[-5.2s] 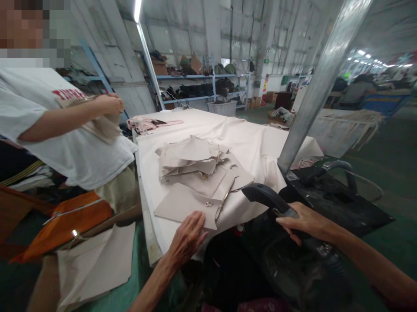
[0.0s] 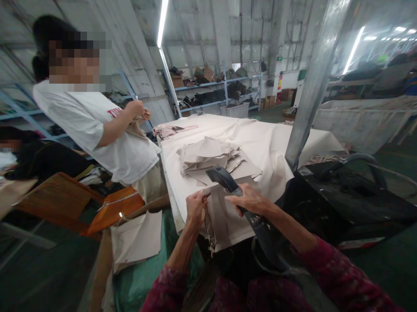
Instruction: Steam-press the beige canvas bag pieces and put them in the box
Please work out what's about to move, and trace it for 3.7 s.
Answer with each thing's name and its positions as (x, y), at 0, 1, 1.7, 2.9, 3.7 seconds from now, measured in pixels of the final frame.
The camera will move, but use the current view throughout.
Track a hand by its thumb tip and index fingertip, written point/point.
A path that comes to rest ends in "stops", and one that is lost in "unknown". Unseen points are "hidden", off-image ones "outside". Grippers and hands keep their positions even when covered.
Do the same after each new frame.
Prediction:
black handheld nozzle tool with hose: (233, 186) (296, 199) (272, 215) (265, 231) (259, 182)
beige canvas bag piece with zipper: (227, 218) (195, 146) (208, 191) (208, 193) (205, 194)
left hand: (206, 191)/(207, 196) (184, 131)/(190, 133) (222, 215)/(225, 208) (219, 213)/(224, 209) (205, 213)/(212, 214)
right hand: (229, 200)/(237, 207) (292, 215)/(305, 233) (274, 232)/(280, 237) (273, 251)/(276, 247) (256, 191)/(265, 201)

